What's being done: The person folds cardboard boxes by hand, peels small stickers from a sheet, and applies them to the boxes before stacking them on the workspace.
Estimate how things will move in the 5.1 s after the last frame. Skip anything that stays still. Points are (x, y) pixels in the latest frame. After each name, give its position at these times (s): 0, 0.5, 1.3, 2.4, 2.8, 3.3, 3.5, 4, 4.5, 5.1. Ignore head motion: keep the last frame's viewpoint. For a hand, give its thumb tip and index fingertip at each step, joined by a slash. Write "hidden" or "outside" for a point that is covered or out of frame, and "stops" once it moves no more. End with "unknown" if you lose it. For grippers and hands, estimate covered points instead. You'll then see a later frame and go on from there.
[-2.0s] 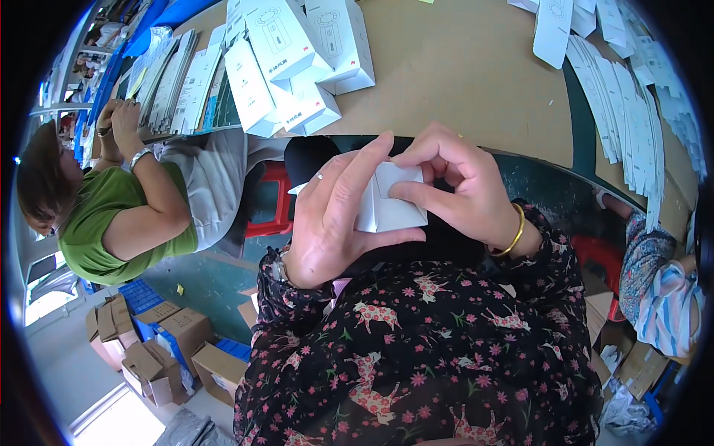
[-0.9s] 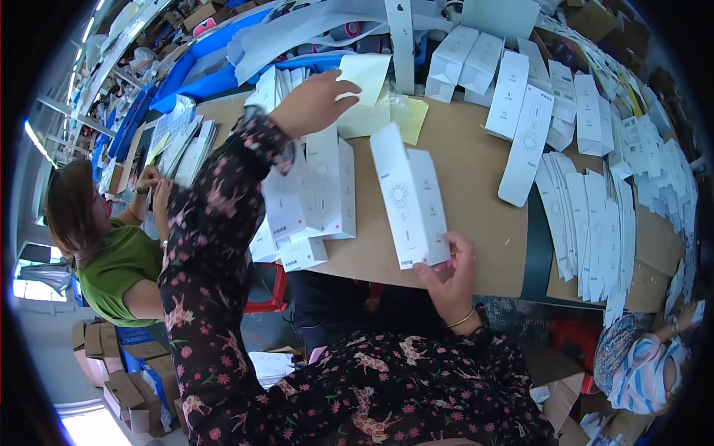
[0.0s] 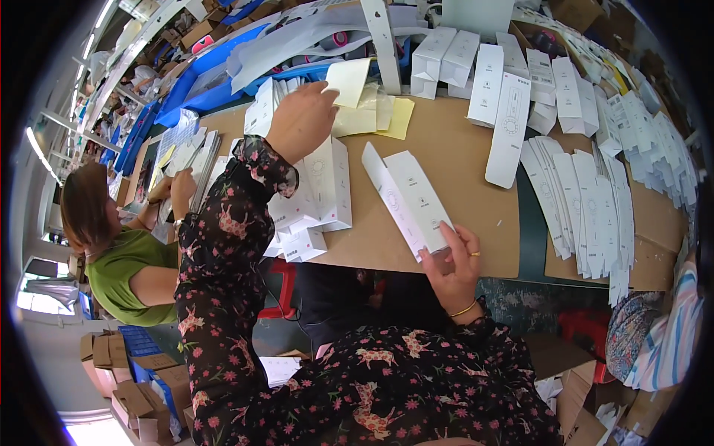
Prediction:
white cardboard box: (409, 203) (415, 197) (410, 204) (398, 207) (398, 207) (405, 192) (403, 203) (376, 277) (378, 289) (375, 287)
yellow sticker sheet: (347, 81) (352, 73) (358, 144) (362, 284) (371, 266) (376, 289) (375, 298) (347, 339) (353, 350) (354, 355)
left hand: (335, 107)/(331, 96) (372, 101)/(367, 89) (352, 196)/(374, 158) (347, 290)/(330, 259) (358, 284)/(338, 252) (356, 263)/(355, 245) (359, 262)/(355, 243) (387, 299)/(375, 260) (392, 308)/(374, 266) (393, 305)/(368, 272)
right hand: (427, 251)/(443, 225) (421, 251)/(443, 224) (417, 260)/(424, 229) (373, 284)/(366, 277) (375, 279)/(373, 274) (424, 220)/(441, 183) (424, 249)/(464, 202) (402, 267)/(404, 254) (374, 277)/(376, 272) (375, 278)/(381, 265)

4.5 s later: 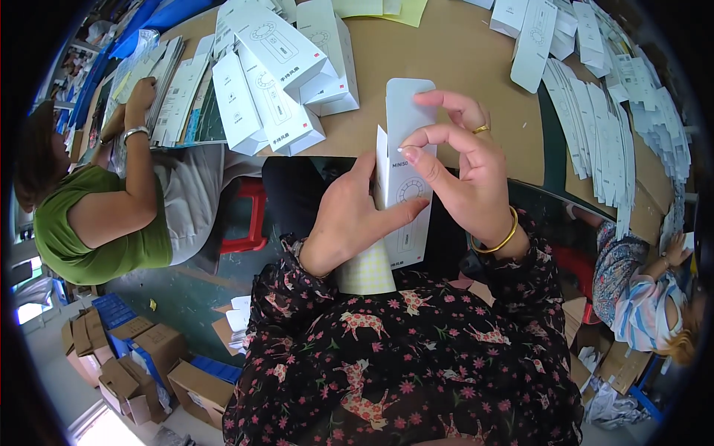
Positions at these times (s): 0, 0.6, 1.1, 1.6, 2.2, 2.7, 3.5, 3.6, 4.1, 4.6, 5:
white cardboard box: (406, 178) (404, 174) (412, 178) (414, 180) (399, 154) (497, 41) (636, 81) (636, 81) hidden hidden hidden
yellow sticker sheet: (367, 268) (371, 274) (369, 267) (376, 272) (377, 264) (405, 223) (380, 225) (379, 228) (374, 231) (388, 211) (388, 208)
white cardboard box: (534, 40) (534, 40) (534, 40) (534, 40) (534, 40) (534, 40) (534, 41) (542, 42) (640, 56) hidden hidden
white cardboard box: (591, 39) (591, 39) (591, 39) (591, 39) (591, 39) (591, 39) (591, 39) (591, 39) (591, 39) (579, 47) (567, 24)
left hand: (420, 206)/(387, 158) (419, 203)/(384, 162) (426, 202)/(392, 164) (426, 203)/(389, 170) (421, 195)/(397, 152) (415, 162)/(405, 133) (394, 152)/(390, 154) (391, 152)/(386, 157) (389, 157)/(385, 162) (403, 145)/(400, 150) (402, 145)/(397, 149)
right hand: (409, 155)/(413, 149) (409, 158)/(419, 139) (426, 157)/(432, 140) (418, 157)/(421, 152) (427, 156)/(459, 100) (526, 121)/(534, 91) (522, 85)/(526, 93) (533, 82)/(533, 86) (631, 95)/(630, 93) (575, 58)/(587, 70) (568, 74)/(603, 64)

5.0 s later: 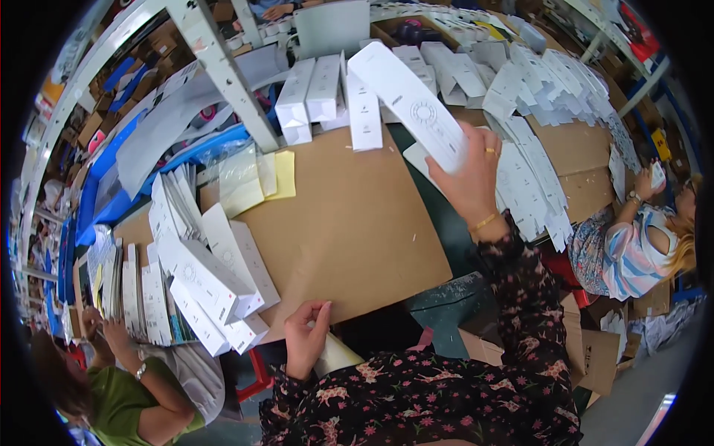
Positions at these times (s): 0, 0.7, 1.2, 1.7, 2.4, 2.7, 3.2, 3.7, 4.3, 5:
yellow sticker sheet: (337, 355) (314, 351) (321, 306) (309, 306) (342, 336) (350, 301) (345, 305) (352, 303) (328, 303) (337, 319)
white cardboard box: (413, 106) (349, 255) (339, 271) (339, 271) (339, 271) (350, 262) (354, 270) (365, 261) (352, 257) (521, 57)
left hand: (327, 305)/(327, 306) (270, 323)/(277, 310) (288, 324)/(280, 309) (309, 325)/(304, 316) (321, 283)/(313, 264) (327, 249)/(327, 238) (320, 250)/(332, 256) (329, 252)/(338, 259) (301, 251)/(313, 259) (310, 272)/(314, 266)
right hand: (435, 159)/(464, 121) (385, 294)/(385, 257) (347, 303)/(346, 258) (334, 316)/(325, 312) (356, 247)/(356, 242) (342, 229)/(341, 227) (340, 248)/(338, 244) (344, 245)/(339, 227) (395, 284)/(397, 235) (507, 91)/(520, 89)

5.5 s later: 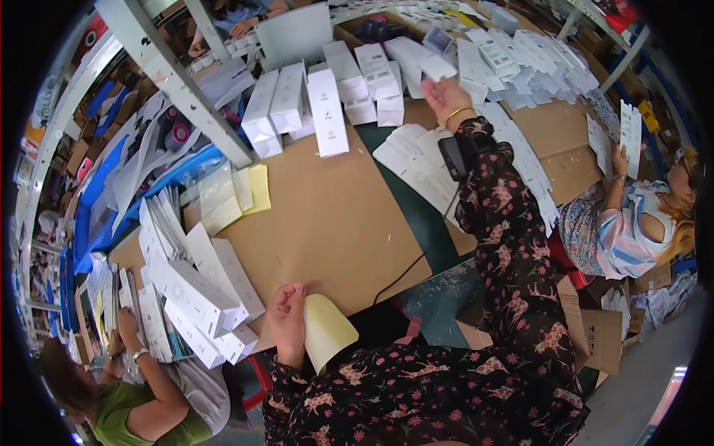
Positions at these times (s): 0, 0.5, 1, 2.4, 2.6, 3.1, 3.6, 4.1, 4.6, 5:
yellow sticker sheet: (327, 330) (300, 333) (298, 331) (337, 311) (343, 311) (348, 347) (339, 342) (339, 351) (334, 351) (334, 348)
white cardboard box: (422, 61) (397, 198) (319, 288) (331, 262) (331, 255) (346, 236) (374, 212) (455, 78) (460, 54) hidden
white cardboard box: (377, 70) (377, 70) (377, 70) (377, 70) (377, 70) (377, 70) (377, 70) (377, 70) (379, 67) (390, 58)
left hand: (296, 289)/(299, 285) (258, 309)/(256, 300) (256, 315)/(253, 307) (313, 262)/(306, 244) (322, 267)/(312, 251) (342, 301)/(341, 275) (333, 306)/(326, 282) (326, 324)/(327, 298) stops
right hand: (441, 72)/(433, 77) (443, 109)/(429, 104) (299, 287)/(292, 281) (322, 236)/(321, 230) (329, 231)/(330, 199) (368, 297)/(384, 236) (415, 263)/(437, 204) (490, 93)/(477, 91) (374, 87)/(410, 58) (391, 80)/(432, 60)

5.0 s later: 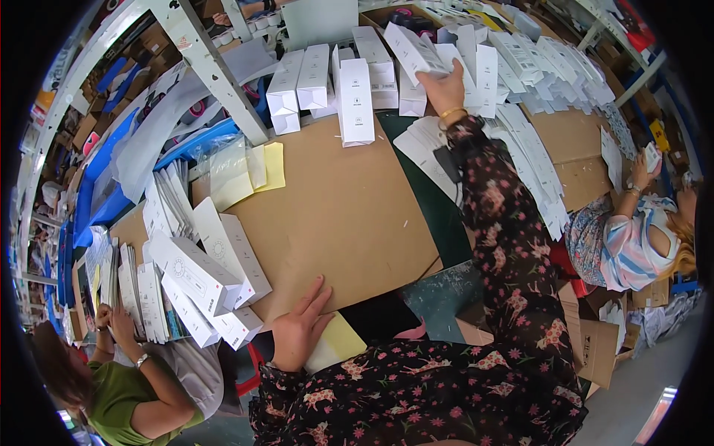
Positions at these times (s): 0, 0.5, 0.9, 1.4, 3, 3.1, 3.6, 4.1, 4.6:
yellow sticker sheet: (336, 341) (324, 343) (323, 347) (318, 364) (333, 335) (334, 339) (330, 337) (329, 337) (330, 342)
white cardboard box: (415, 54) (338, 210) (288, 290) (312, 317) (322, 200) (339, 173) (502, 88) stops
white cardboard box: (412, 98) (412, 98) (412, 98) (412, 98) (412, 98) (412, 98) (412, 98) (412, 79) (361, 167)
left hand: (328, 317)/(329, 292) (318, 302)/(290, 264) (304, 296)/(262, 252) (327, 312)/(295, 264) (308, 288)/(275, 253) (311, 290)/(280, 255) (309, 293)/(296, 273) (309, 293)/(302, 278) (313, 296)/(310, 284)
right hand: (414, 76)/(456, 60) (431, 219)/(402, 203) (393, 265)/(357, 274) (331, 285)/(329, 278) (395, 242)/(393, 202) (408, 219)/(406, 183) (439, 95)/(451, 93) (409, 90)/(434, 93) (419, 210)/(407, 190)

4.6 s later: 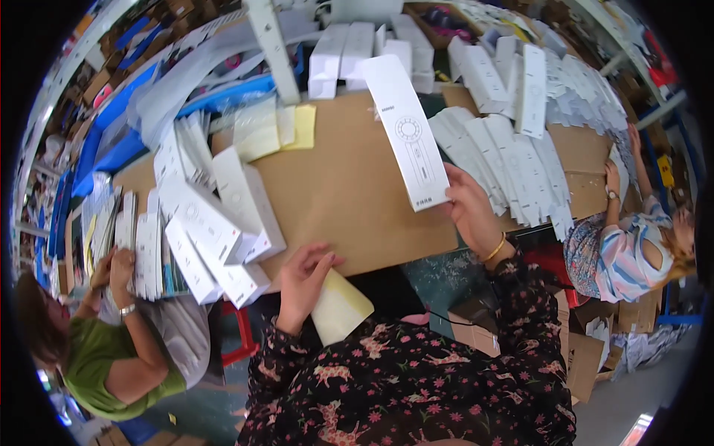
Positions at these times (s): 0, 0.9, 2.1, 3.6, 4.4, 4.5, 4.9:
yellow sticker sheet: (339, 308) (331, 315) (331, 314) (340, 292) (349, 303) stops
white cardboard box: (406, 132) (509, 48) hidden hidden hidden hidden hidden
white cardboard box: (398, 52) (398, 52) (353, 210) (340, 215) (357, 227) stops
left hand: (329, 257)/(326, 244) (322, 260)/(324, 254) (306, 257)/(310, 246) (310, 248)/(287, 221) (362, 236)/(329, 201) stops
right hand: (449, 185)/(438, 165) (504, 85)/(493, 85) (397, 237)/(395, 215) (349, 245)/(348, 239) (345, 189)/(346, 185) stops

